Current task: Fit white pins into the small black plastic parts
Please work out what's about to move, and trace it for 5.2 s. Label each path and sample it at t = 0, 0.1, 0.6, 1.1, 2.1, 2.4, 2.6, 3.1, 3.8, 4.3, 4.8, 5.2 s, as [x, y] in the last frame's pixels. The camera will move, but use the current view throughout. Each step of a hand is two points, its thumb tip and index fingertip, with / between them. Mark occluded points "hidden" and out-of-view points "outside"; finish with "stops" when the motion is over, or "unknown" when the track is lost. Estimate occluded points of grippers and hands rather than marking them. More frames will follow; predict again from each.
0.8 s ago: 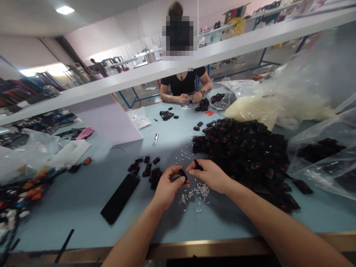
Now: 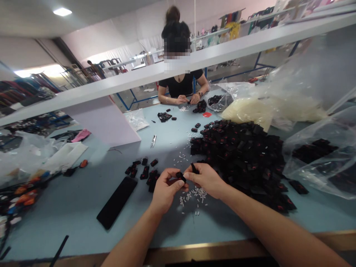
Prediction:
right hand: [182, 174]/[186, 177] [182, 174]/[186, 177] [182, 176]/[186, 179] [182, 178]/[187, 178] [182, 177]/[187, 178] [183, 182]/[188, 180] [185, 172]/[190, 176] [190, 162]/[192, 170] [191, 159]/[192, 170] [201, 152]/[190, 165] [187, 171]/[187, 172] [187, 172]/[187, 174]

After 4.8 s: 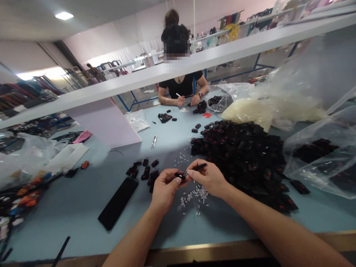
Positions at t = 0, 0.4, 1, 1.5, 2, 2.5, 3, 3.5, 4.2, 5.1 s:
black pen-like tool: [199, 168] [198, 168] [197, 168] [199, 168] [198, 170] [198, 170] [197, 172] [195, 175] [210, 149] [207, 154]
left hand: [181, 178]/[177, 172] [181, 179]/[177, 173] [181, 180]/[177, 175] [181, 179]/[177, 173] [182, 180]/[178, 174] [182, 181]/[178, 175] [182, 181]/[178, 175] [178, 176]/[175, 171] [181, 174]/[179, 171] [157, 169]/[159, 167]
right hand: [188, 171]/[188, 172] [188, 172]/[187, 174] [186, 173]/[186, 175] [188, 171]/[188, 174] [187, 173]/[187, 175] [188, 173]/[187, 176] [187, 174]/[185, 176] [185, 176]/[183, 175] [212, 143]/[210, 142] [199, 151]/[196, 156]

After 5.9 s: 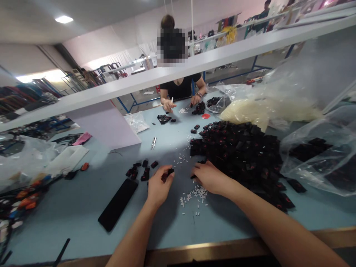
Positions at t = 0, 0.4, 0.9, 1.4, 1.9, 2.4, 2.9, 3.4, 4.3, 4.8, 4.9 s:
black pen-like tool: [194, 177] [194, 181] [196, 166] [196, 168] [194, 171] [194, 174] [193, 172] [191, 179] [194, 169] [192, 172] [192, 172]
small black plastic part: [167, 174] [174, 173] [173, 175] [178, 177] [180, 178] [179, 180] [181, 180] [176, 174] [178, 177] [181, 179] [181, 179]
left hand: [172, 174]/[172, 167] [174, 171]/[174, 167] [176, 175]/[175, 167] [180, 178]/[178, 171] [182, 181]/[179, 173] [184, 183]/[181, 176] [183, 182]/[182, 173] [178, 175]/[175, 169] [179, 179]/[178, 171] [182, 182]/[179, 173] [182, 182]/[179, 174]
right hand: [195, 177]/[193, 177] [199, 176]/[197, 178] [191, 168]/[188, 170] [185, 171]/[186, 170] [183, 176]/[185, 178] [182, 181]/[185, 179] [183, 180]/[187, 177] [193, 181]/[194, 180] [186, 175]/[186, 174] [183, 176]/[186, 180] [183, 177]/[186, 180]

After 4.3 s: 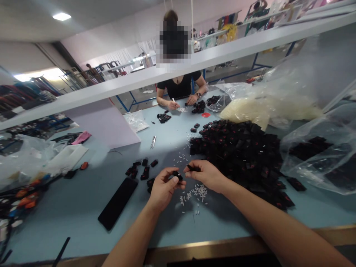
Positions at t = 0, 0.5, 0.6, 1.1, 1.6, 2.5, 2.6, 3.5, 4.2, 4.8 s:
left hand: [179, 178]/[177, 170] [181, 181]/[179, 173] [182, 182]/[179, 173] [184, 183]/[182, 176] [180, 178]/[178, 172] [181, 182]/[178, 174] [180, 183]/[177, 175] [179, 177]/[177, 169] [181, 179]/[178, 173] [181, 180]/[178, 174]
right hand: [185, 175]/[185, 173] [183, 175]/[186, 179] [183, 176]/[185, 179] [181, 181]/[186, 180] [185, 166]/[189, 173] [189, 161]/[189, 169] [192, 158]/[189, 168] [189, 167]/[188, 167] [188, 170]/[187, 172] [187, 172]/[186, 174]

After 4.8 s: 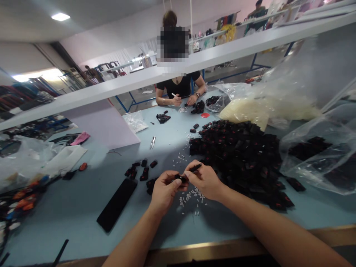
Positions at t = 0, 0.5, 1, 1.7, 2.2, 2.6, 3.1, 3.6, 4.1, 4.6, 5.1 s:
black pen-like tool: [195, 168] [195, 166] [194, 167] [197, 164] [190, 175] [200, 160] [212, 152] [210, 154] [201, 160] [196, 183] [195, 187]
small black plastic part: [182, 178] [180, 177] [181, 177] [180, 178] [179, 177] [187, 159] hidden hidden hidden hidden hidden
small black plastic part: [153, 164] [153, 164] [153, 164] [153, 164] [153, 164] [153, 164] [153, 164] [153, 164] [157, 168] [161, 171] [165, 173]
left hand: [181, 180]/[177, 174] [180, 178]/[177, 173] [181, 179]/[177, 173] [180, 179]/[177, 174] [179, 177]/[176, 174] [177, 174]/[176, 174] [178, 175]/[177, 175] [159, 165]/[161, 167] [158, 169]/[159, 168] [162, 172]/[163, 168] [164, 174]/[166, 169]
right hand: [186, 173]/[185, 174] [187, 170]/[186, 172] [186, 172]/[185, 172] [190, 164]/[188, 170] [181, 180]/[183, 180] [189, 161]/[193, 164] [202, 148]/[203, 149] [197, 153]/[200, 153] [192, 160]/[190, 162] [202, 192]/[199, 184] [201, 186]/[201, 187]

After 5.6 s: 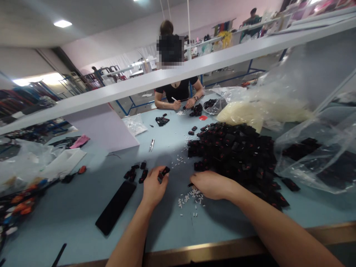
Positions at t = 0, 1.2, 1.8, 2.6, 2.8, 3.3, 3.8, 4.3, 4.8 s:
black pen-like tool: [191, 185] [190, 169] [191, 168] [188, 171] [189, 172] [190, 173] [189, 174] [189, 175] [190, 170]
small black plastic part: [164, 173] [176, 178] [174, 179] [178, 179] [179, 181] [179, 182] [179, 185] [180, 186] [178, 181]
left hand: [166, 174]/[165, 169] [177, 180]/[176, 173] [179, 182]/[176, 172] [179, 183]/[176, 179] [180, 184]/[177, 179] [181, 185]/[177, 180] [183, 190]/[179, 184] [183, 190]/[181, 184] [180, 183]/[177, 179]
right hand: [195, 186]/[196, 187] [182, 174]/[185, 178] [182, 172]/[185, 175] [181, 176]/[184, 179] [181, 178]/[184, 181] [181, 179]/[184, 181] [183, 186]/[186, 184] [183, 185]/[186, 184] [182, 178]/[186, 178]

